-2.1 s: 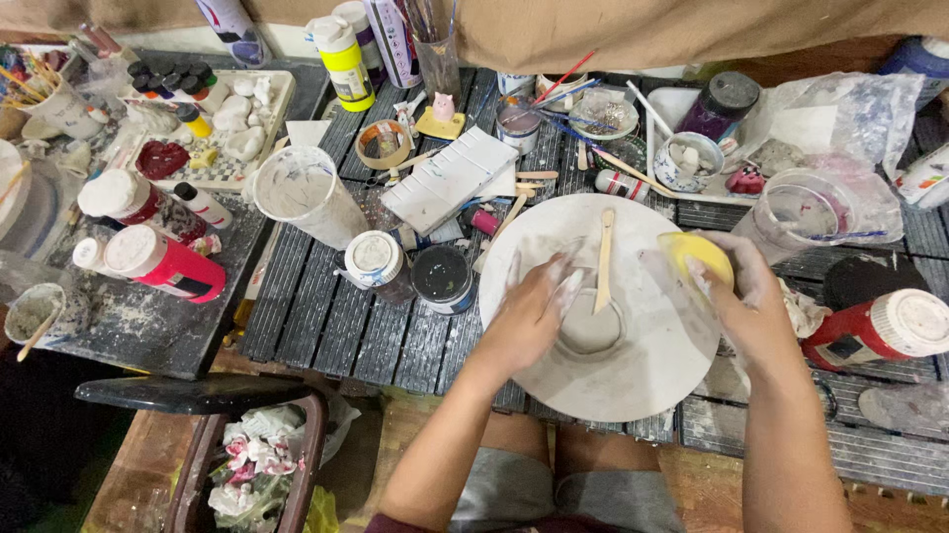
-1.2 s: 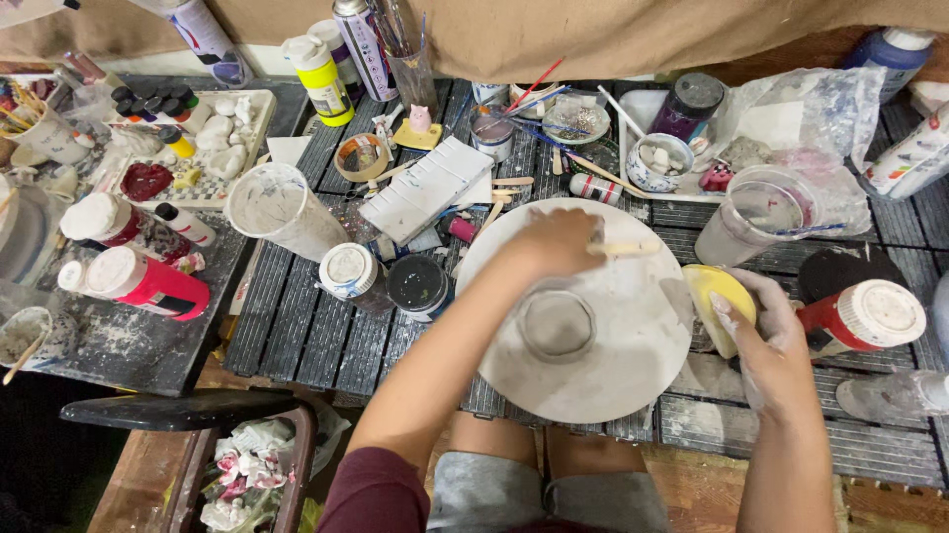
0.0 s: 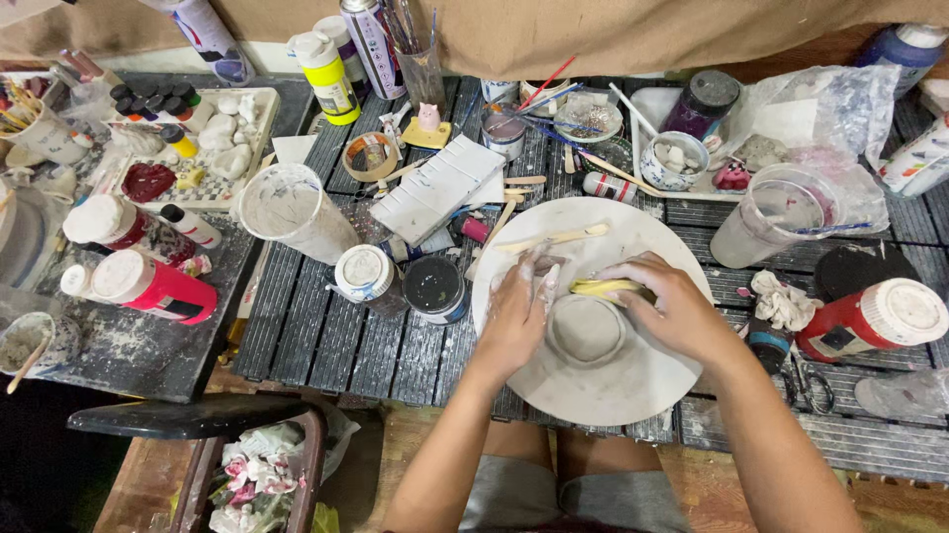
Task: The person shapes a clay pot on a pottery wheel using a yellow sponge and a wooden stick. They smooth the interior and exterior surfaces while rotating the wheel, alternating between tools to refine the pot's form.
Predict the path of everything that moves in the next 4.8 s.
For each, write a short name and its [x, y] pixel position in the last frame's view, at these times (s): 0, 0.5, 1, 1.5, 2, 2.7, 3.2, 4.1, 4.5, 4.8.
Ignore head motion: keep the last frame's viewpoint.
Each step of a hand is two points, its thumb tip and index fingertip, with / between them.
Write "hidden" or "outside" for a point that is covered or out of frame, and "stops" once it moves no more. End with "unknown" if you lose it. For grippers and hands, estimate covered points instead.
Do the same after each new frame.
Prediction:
yellow sponge: [605, 287] [639, 299] [666, 296] [659, 352] [728, 344] [621, 322] [577, 332] [562, 340] [637, 302] [667, 360]
small gray clay pot: [586, 329] [596, 327] [610, 326] [617, 324] [599, 333] [591, 332] [572, 326] [566, 327] [565, 322] [585, 335]
left hand: [547, 285]/[539, 246] [573, 301]/[560, 261] [582, 312]/[582, 277] [601, 303]/[609, 266] [596, 352]/[602, 303] [593, 390]/[569, 282] [558, 376]/[505, 288] [554, 376]/[509, 286] [530, 347]/[505, 281] [518, 354]/[506, 305]
right hand: [620, 298]/[601, 273] [645, 313]/[642, 286] [672, 307]/[673, 280] [660, 344]/[684, 340] [732, 356]/[750, 321] [641, 330]/[617, 312] [600, 336]/[570, 326] [591, 336]/[562, 331] [665, 319]/[629, 290] [662, 377]/[657, 341]

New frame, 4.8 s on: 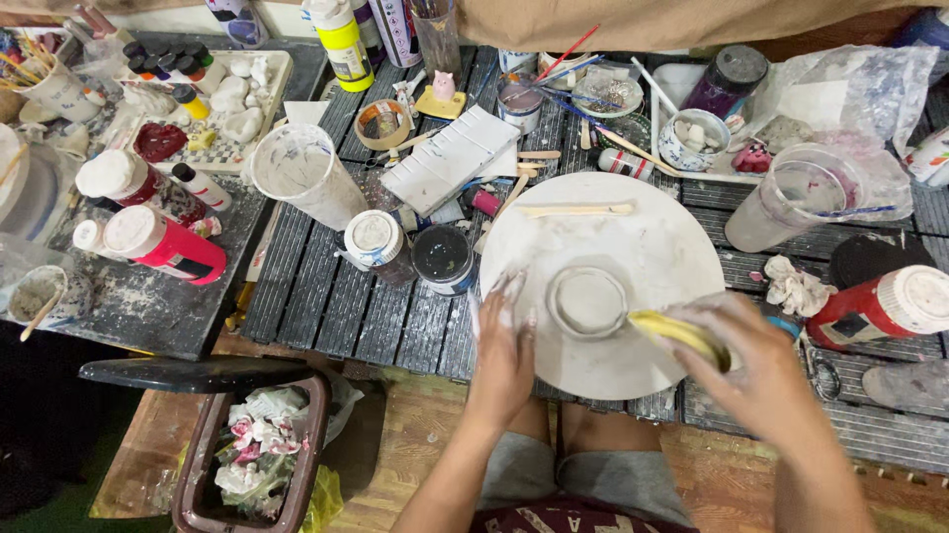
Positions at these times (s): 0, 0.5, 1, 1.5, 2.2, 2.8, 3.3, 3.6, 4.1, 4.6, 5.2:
yellow sponge: [679, 335] [654, 354] [644, 346] [664, 332] [649, 327] [739, 303] [643, 344] [659, 324] [623, 330] [659, 304] [654, 319]
small gray clay pot: [587, 302] [587, 302] [587, 302] [611, 308] [610, 307] [600, 303] [594, 304] [591, 301] [589, 301] [588, 304] [595, 310]
left hand: [528, 324]/[518, 273] [536, 347]/[526, 301] [543, 344]/[535, 307] [599, 366]/[602, 306] [609, 370]/[593, 292] [574, 365]/[578, 283] [587, 360]/[589, 299] [585, 361]/[589, 293] [581, 363]/[578, 273] [599, 359]/[555, 268] [613, 367]/[554, 279]
right hand: [673, 351]/[670, 315] [641, 369]/[635, 341] [637, 367]/[629, 339] [679, 355]/[670, 323] [667, 344]/[640, 325] [744, 321]/[740, 286] [643, 370]/[632, 353] [671, 348]/[665, 338] [642, 358]/[633, 350] [661, 288]/[667, 270] [669, 305]/[668, 289]

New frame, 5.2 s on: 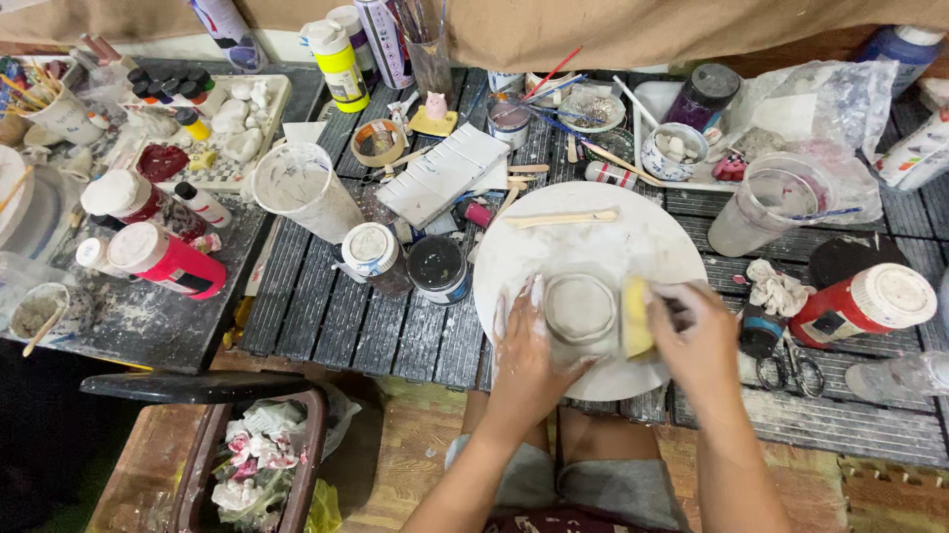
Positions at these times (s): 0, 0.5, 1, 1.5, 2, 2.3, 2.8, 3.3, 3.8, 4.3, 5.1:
yellow sponge: [638, 317] [644, 282] [617, 259] [650, 262] [598, 294] [624, 281] [601, 301] [605, 308] [646, 242] [659, 263] [665, 302]
small gray clay pot: [580, 308] [577, 303] [575, 303] [580, 299] [589, 306] [594, 299] [598, 299] [597, 296] [588, 303] [592, 303] [596, 304]
left hand: [600, 362]/[541, 280] [582, 360]/[527, 274] [581, 359]/[524, 269] [539, 285]/[515, 233] [550, 276]/[540, 233] [529, 286]/[528, 243] [532, 299]/[525, 255] [532, 300]/[525, 254] [526, 282]/[535, 245] [576, 277]/[578, 241] [553, 265]/[576, 233]
right hand: [651, 303]/[650, 288] [651, 267]/[655, 249] [620, 251]/[607, 235] [665, 282]/[657, 252] [605, 316]/[597, 295] [624, 303]/[625, 271] [611, 321]/[599, 299] [619, 327]/[605, 310] [644, 259]/[642, 231] [657, 279]/[655, 252] [658, 301]/[667, 286]

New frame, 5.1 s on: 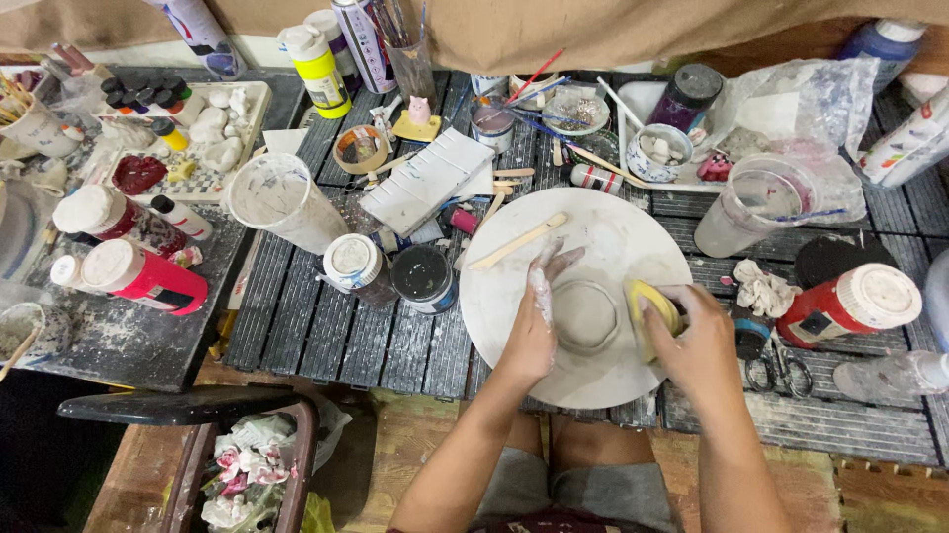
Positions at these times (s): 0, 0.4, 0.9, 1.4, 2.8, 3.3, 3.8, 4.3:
yellow sponge: [651, 315] [646, 330] [685, 342] [654, 299] [661, 279] stops
wooden modeling stick: [519, 241] [519, 241] [519, 241] [519, 241] [710, 348] [735, 366] [699, 379] [703, 386]
small gray clay pot: [583, 315] [589, 314] [591, 316] [579, 314] [594, 317] [601, 317] stops
left hand: [538, 277]/[561, 242] [544, 288]/[560, 245] [536, 287]/[554, 252] [548, 369]/[530, 278] [598, 392]/[548, 279] [598, 374]/[556, 278] [614, 373]/[561, 285] [616, 374]/[564, 287]
right hand: [646, 309]/[655, 293] [641, 317]/[657, 310] [685, 325]/[692, 316] [651, 306]/[650, 271] [705, 362]/[693, 341] [716, 370]/[694, 357] [696, 396]/[680, 375] [696, 399]/[682, 382]

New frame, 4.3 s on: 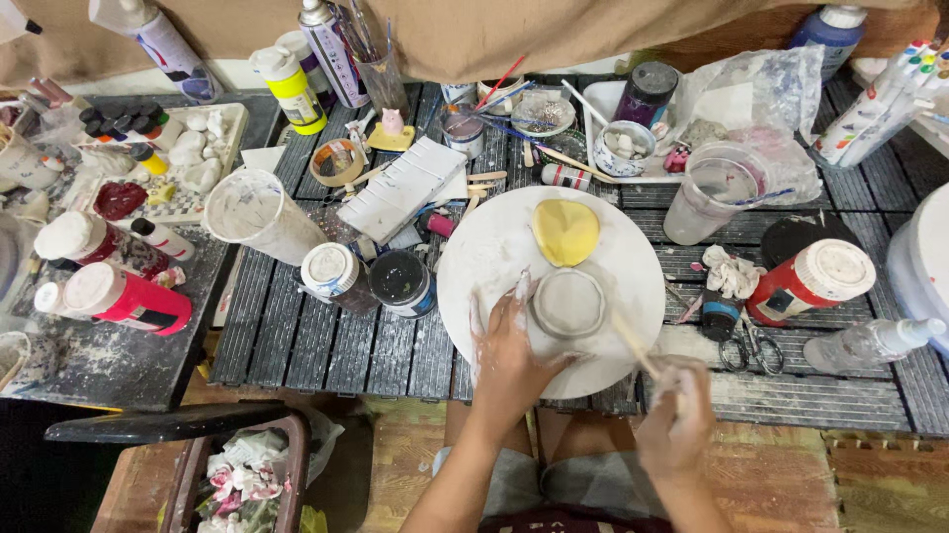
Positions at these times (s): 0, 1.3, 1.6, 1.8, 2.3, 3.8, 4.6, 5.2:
wooden modeling stick: [641, 352] [604, 338] [603, 339] [605, 334] [653, 318] [629, 341] [617, 307] [615, 310]
small gray clay pot: [568, 303] [542, 307] stops
left hand: [584, 357]/[527, 276] [544, 389]/[543, 314] [550, 393]/[549, 311] [553, 394]/[552, 308] [554, 379]/[529, 295] [539, 381]/[540, 307] [548, 390]/[540, 306] [548, 397]/[546, 311]
right hand: [662, 376]/[649, 362] [629, 346]/[613, 333] [629, 343]/[614, 328] [631, 341]/[615, 326] [672, 321]/[672, 316] [634, 354]/[632, 343] [621, 331]/[616, 321] [625, 327]/[615, 319]

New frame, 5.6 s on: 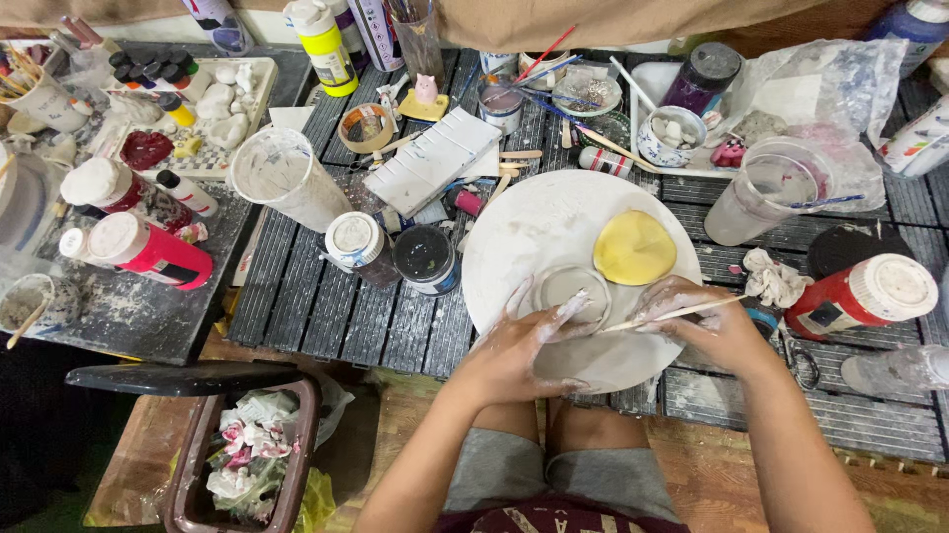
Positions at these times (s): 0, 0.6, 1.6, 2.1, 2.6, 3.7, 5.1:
wooden modeling stick: [673, 314] [675, 315] [673, 339] [695, 324] [694, 266] [615, 229] [656, 373]
small gray clay pot: [572, 299] [574, 298] [571, 296] [569, 297] [559, 290] [553, 286] [602, 281]
left hand: [573, 394]/[580, 300] [577, 395]/[587, 306] [572, 350]/[550, 252] [569, 351]/[545, 247] [552, 338]/[544, 227] [544, 327]/[513, 231] [542, 320]/[538, 281]
right hand: [657, 326]/[649, 313] [653, 327]/[647, 317] [651, 331]/[657, 332] [670, 320]/[678, 315] [683, 260]/[685, 264] [599, 239]/[598, 238] [642, 368]/[645, 370]

